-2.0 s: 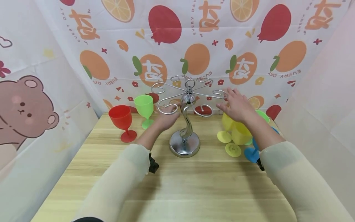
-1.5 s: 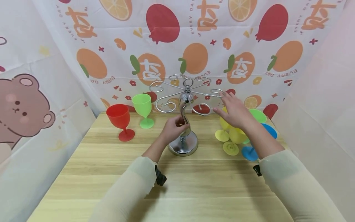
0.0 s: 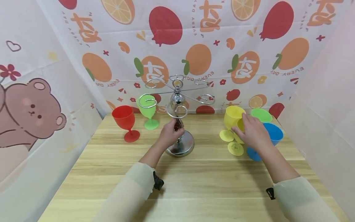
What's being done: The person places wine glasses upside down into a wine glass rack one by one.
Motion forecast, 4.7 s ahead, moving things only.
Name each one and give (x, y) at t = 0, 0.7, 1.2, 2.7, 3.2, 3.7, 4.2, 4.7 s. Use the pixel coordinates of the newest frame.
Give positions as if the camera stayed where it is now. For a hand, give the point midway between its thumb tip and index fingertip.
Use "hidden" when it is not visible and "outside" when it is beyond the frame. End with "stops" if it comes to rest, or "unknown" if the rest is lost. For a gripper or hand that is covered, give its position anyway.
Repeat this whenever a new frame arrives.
chrome wine glass rack: (177, 115) (175, 114) (175, 114) (172, 106) stops
yellow plastic wine glass: (240, 134) (238, 132) (228, 134) (197, 138) (196, 130) (194, 127) (191, 127) (188, 126)
left hand: (172, 128) (171, 128) (172, 128) (174, 138) (183, 136) (184, 136) (179, 136) (175, 135)
right hand: (229, 121) (229, 122) (215, 130) (202, 127) (201, 124) (199, 126) (192, 130) (191, 128)

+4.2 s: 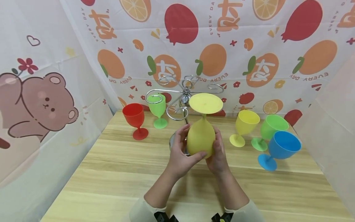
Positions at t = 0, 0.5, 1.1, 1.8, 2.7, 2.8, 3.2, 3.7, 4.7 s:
yellow plastic wine glass: (202, 131) (199, 130) (195, 126) (190, 123) (187, 122) (187, 122) (185, 123) (183, 124) (179, 125)
left hand: (189, 138) (184, 137) (179, 132) (175, 130) (171, 128) (171, 128) (169, 128) (166, 127) (163, 126)
right hand: (202, 133) (201, 131) (197, 133) (192, 135) (188, 138) (188, 138) (187, 139) (186, 140) (184, 141)

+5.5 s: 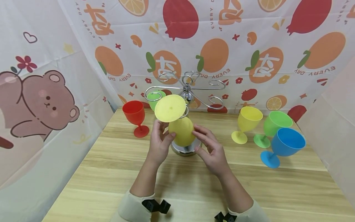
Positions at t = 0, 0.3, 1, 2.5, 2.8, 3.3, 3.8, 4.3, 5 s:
left hand: (163, 124) (164, 124) (165, 125) (167, 124) (168, 124) (169, 124) (170, 125) (171, 124) (168, 123)

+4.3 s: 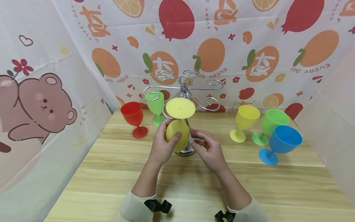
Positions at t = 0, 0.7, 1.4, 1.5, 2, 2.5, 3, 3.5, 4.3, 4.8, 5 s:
chrome wine glass rack: (184, 93) (184, 93) (186, 113) stops
yellow plastic wine glass: (178, 128) (176, 126) (172, 124) (171, 123) (167, 122) (162, 119) (160, 116) (160, 115) (161, 117) stops
blue plastic wine glass: (283, 142) (283, 142) (283, 142) (283, 142) (283, 142) (283, 142) (279, 141) (278, 141) (278, 144) (265, 151) (260, 150)
left hand: (169, 125) (166, 123) (161, 121) (160, 120) (156, 118) (151, 114) (148, 111) (148, 112) (144, 114) (145, 118) (149, 122)
right hand: (182, 139) (183, 139) (186, 139) (190, 137) (227, 127) (256, 132) (263, 132) (264, 133) (262, 136) (254, 136) (249, 135)

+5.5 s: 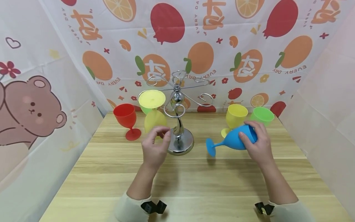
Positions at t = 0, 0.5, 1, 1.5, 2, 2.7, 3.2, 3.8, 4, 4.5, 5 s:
blue plastic wine glass: (237, 139) (232, 140) (225, 143) (211, 149) (208, 150) (199, 146) (193, 141) (191, 134) (191, 132) (187, 124) (182, 120)
left hand: (159, 132) (174, 135) (181, 139) (196, 151) (198, 150) (192, 145) (185, 139) (178, 133) (178, 134) (175, 132) (172, 128)
right hand: (235, 127) (238, 127) (228, 130) (210, 136) (207, 139) (202, 137) (194, 139) (194, 133) (194, 131) (190, 126) (187, 124)

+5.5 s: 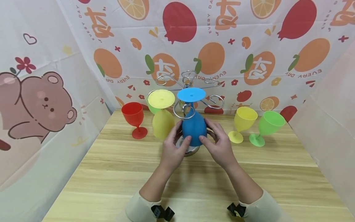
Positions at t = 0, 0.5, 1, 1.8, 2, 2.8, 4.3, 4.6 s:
blue plastic wine glass: (194, 123) (192, 123) (189, 124) (188, 130) stops
left hand: (177, 128) (177, 129) (175, 131) (175, 137) (174, 138) (174, 140) (176, 135) (176, 135)
right hand: (193, 127) (191, 127) (189, 127) (188, 132) (188, 133) (190, 136) (187, 134) (186, 133)

